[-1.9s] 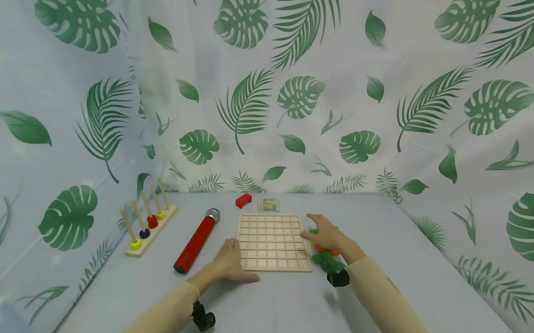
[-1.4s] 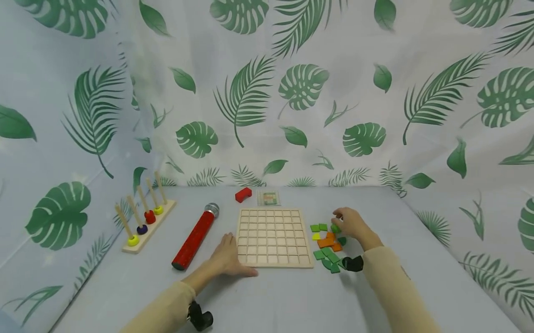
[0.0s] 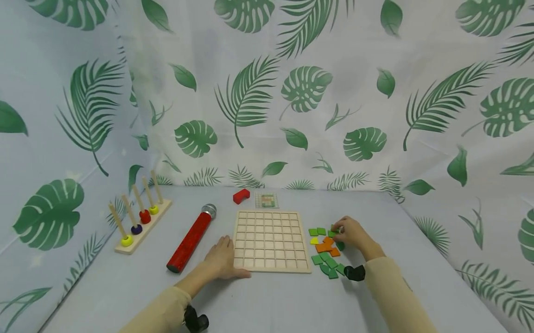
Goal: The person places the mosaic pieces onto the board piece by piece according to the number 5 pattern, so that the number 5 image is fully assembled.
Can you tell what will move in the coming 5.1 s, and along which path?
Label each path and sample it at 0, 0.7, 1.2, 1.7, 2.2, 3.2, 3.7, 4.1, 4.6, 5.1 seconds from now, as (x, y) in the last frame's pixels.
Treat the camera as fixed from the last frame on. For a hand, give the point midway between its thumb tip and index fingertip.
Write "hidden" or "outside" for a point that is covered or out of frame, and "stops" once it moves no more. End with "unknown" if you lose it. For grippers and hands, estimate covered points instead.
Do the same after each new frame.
light green square tile: (331, 234) (324, 221) (291, 221) (285, 222) stops
light green square tile: hidden hidden (335, 227) (335, 227) (335, 227) (335, 227) (336, 227) (331, 225) (312, 217) (283, 217)
right hand: (341, 234) (333, 222) (301, 220) (294, 221) (295, 221) (339, 222) (342, 227) (338, 225) (319, 216) (292, 218)

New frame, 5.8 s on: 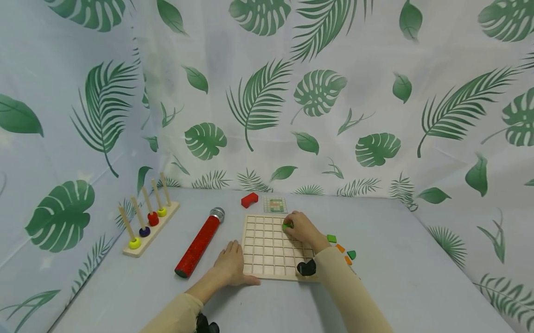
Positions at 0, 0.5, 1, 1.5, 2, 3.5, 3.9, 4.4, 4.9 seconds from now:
light green square tile: hidden hidden hidden (331, 237) (330, 238) (280, 224) stops
right hand: (292, 227) (296, 223) (330, 224) (339, 237) (339, 237) (287, 225) stops

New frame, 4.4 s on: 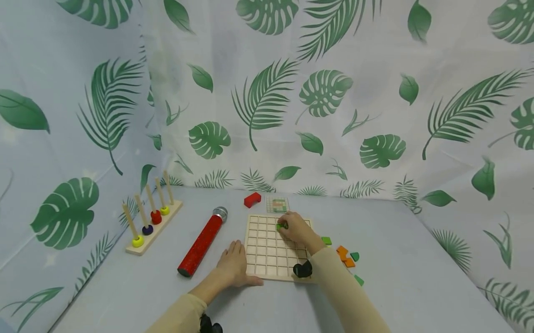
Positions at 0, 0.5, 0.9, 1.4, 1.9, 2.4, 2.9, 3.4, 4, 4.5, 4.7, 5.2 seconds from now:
dark green quarter-circle tile: (347, 286) (347, 286) (347, 286) (347, 286) (347, 286) (347, 286) (347, 285) (345, 284) (325, 256) (305, 240) (303, 238) (290, 228)
right hand: (287, 226) (289, 224) (308, 223) (340, 229) (355, 246) (355, 276) (353, 287) (353, 285) (334, 255) (313, 238) (310, 237) (293, 228)

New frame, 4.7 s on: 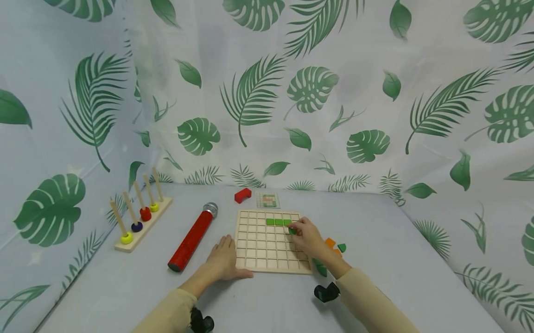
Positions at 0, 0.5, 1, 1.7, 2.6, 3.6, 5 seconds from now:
dark green quarter-circle tile: (292, 231) (280, 222) (267, 219) (262, 220) stops
orange square tile: (322, 249) (322, 249) (322, 249) (322, 249) hidden (321, 248) (276, 231)
right hand: (299, 231) (282, 222) (271, 220) (269, 219) (305, 220) (331, 247) (287, 227)

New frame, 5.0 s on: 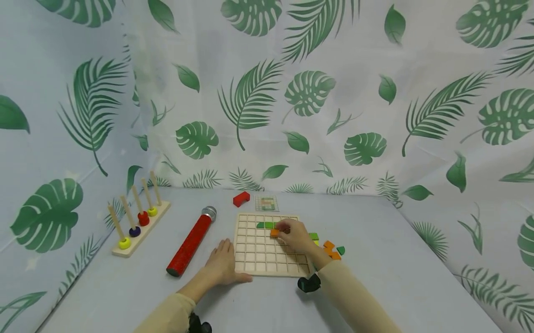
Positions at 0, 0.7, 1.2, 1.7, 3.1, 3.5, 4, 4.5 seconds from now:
orange square tile: (275, 233) (262, 233) stops
orange square tile: (328, 251) (328, 251) (328, 251) (328, 251) (328, 251) (326, 246) (300, 242) (278, 240)
right hand: (286, 230) (272, 229) (272, 229) (287, 229) (336, 249) (333, 244) (308, 238) (286, 237)

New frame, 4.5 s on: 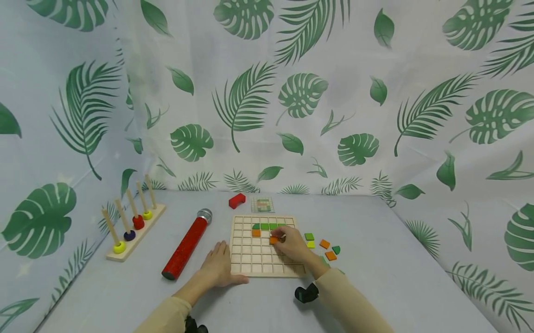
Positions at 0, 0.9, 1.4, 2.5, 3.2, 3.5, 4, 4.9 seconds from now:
orange square tile: (274, 240) (257, 240) stops
orange square tile: (325, 244) (325, 244) (325, 244) hidden (325, 243) (325, 243) (323, 236) (278, 239)
right hand: (282, 237) (265, 238) (266, 237) (307, 231) (334, 242) (335, 243) (332, 234) (287, 236)

